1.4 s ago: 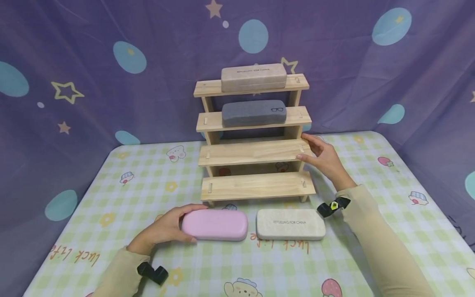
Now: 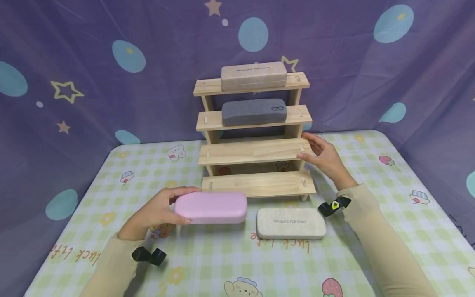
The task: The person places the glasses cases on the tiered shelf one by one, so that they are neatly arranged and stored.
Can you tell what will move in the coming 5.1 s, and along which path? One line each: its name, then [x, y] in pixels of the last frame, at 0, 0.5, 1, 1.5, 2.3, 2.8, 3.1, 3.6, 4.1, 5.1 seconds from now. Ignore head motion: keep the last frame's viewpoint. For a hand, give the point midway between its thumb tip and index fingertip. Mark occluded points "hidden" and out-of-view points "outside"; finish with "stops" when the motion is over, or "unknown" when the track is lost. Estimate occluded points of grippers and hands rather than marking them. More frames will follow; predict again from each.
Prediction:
pink glasses case: [212, 207] [220, 191] [234, 175] [248, 157] [256, 147] stops
left hand: [189, 205] [198, 190] [212, 174] [227, 157] [237, 147] [236, 145] [233, 145] [217, 152] [224, 171] [259, 211]

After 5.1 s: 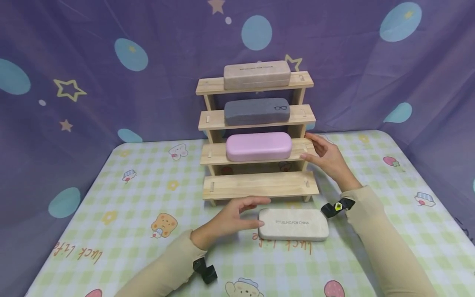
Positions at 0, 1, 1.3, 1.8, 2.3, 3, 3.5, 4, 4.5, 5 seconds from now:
off-white glasses case: [293, 224] [294, 224] [294, 224] [293, 224] [290, 222] [277, 216] [273, 205] [268, 194] [263, 186] [264, 184]
left hand: [261, 212] [269, 220] [269, 223] [271, 223] [268, 220] [253, 213] [248, 204] [244, 193] [240, 187] [240, 184]

